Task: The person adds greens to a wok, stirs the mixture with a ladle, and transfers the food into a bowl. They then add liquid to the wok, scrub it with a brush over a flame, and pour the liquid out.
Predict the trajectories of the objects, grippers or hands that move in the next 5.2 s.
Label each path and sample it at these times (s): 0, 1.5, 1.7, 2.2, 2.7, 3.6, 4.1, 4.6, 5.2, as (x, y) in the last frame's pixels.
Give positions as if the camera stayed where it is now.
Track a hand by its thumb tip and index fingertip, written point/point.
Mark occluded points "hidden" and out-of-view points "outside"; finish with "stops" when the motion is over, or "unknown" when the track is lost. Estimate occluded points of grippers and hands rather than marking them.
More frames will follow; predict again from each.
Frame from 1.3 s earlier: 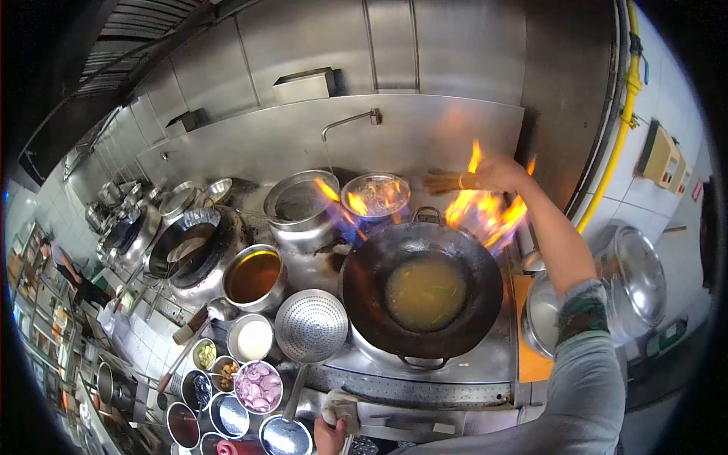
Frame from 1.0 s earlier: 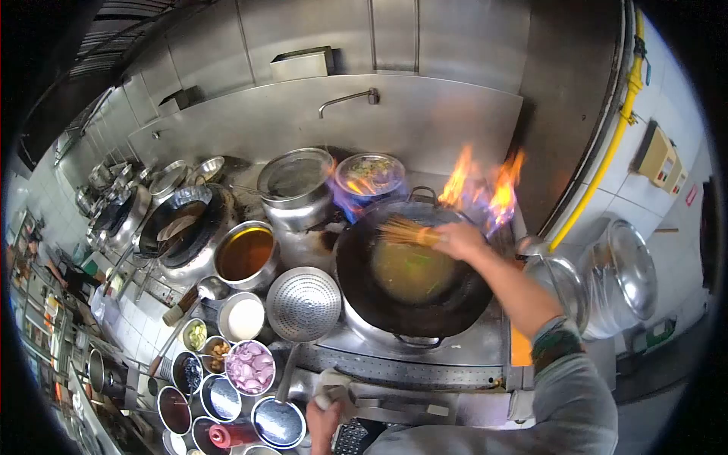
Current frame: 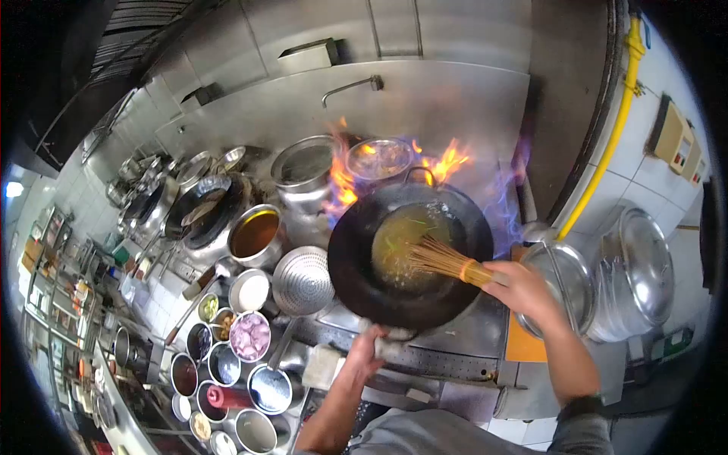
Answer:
black wok: (411, 256) (295, 114) (307, 107) (339, 184) (405, 260) (410, 255) stops
bamboo wok brush: (457, 266) (483, 353) stops
steel ladle with wooden handle: (556, 273) (556, 273) (556, 273) (573, 298) (545, 266) (303, 175) (387, 189) (516, 268) (355, 194)
grey cloth: (394, 333) (292, 140) (319, 130) (306, 231) (377, 342) (309, 373) (319, 357) stops
left hand: (383, 332)/(393, 327) (300, 143)/(286, 147) (324, 135)/(308, 134) (293, 214)/(299, 215) (375, 326)/(382, 322) (321, 375)/(321, 370) (332, 361)/(314, 356) stops
right hand: (489, 288)/(491, 266) (469, 388)/(491, 375) (467, 386)/(492, 372) (570, 367)/(591, 347) (552, 350)/(555, 341) (307, 166)/(309, 168) (424, 197)/(405, 202) (565, 335)/(564, 302) (381, 242)/(383, 218)

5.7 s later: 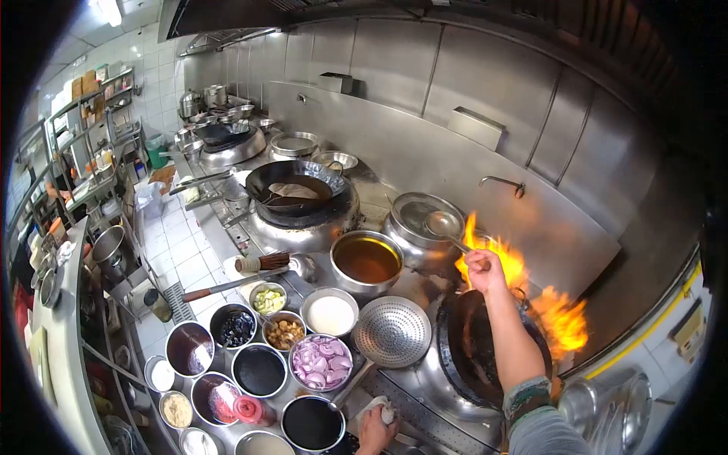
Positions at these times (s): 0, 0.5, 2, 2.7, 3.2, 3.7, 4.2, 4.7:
bamboo wok brush: (508, 447) (508, 447) (506, 450) (516, 385) (500, 340) (504, 331) (489, 349) (520, 357)
steel ladle with wooden handle: (461, 245) (538, 306) (589, 407) stops
left hand: (399, 421)/(382, 405) (397, 419)/(380, 406) outside outside outside (508, 419)/(504, 411) stops
right hand: (481, 249)/(481, 251) (573, 328)/(559, 325) outside (543, 402)/(543, 392) (519, 352)/(520, 352) (520, 348)/(521, 345) (513, 364)/(514, 360) (538, 367)/(540, 366)

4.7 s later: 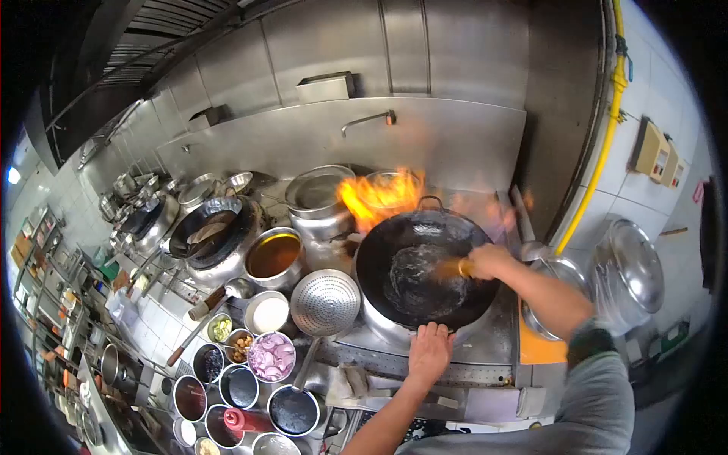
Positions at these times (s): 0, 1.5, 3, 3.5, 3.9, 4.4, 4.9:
black wok: (428, 270) (424, 265) (426, 270) (428, 268) (422, 268) (407, 214) (418, 253)
bamboo wok brush: (457, 268) hidden (425, 243) (516, 218) (544, 317) (513, 369) (521, 363)
left hand: (452, 339)/(443, 335) (455, 332)/(449, 327) (445, 336)/(438, 334) (460, 334)/(443, 335) (444, 336)/(427, 339) (400, 212)/(378, 217) (445, 301)/(417, 307)
right hand: (472, 271)/(476, 269) (463, 250)/(460, 245) (445, 261)/(447, 248) (519, 245)/(526, 229) (553, 357)/(552, 343) (503, 394)/(512, 378) (577, 370)/(587, 353)

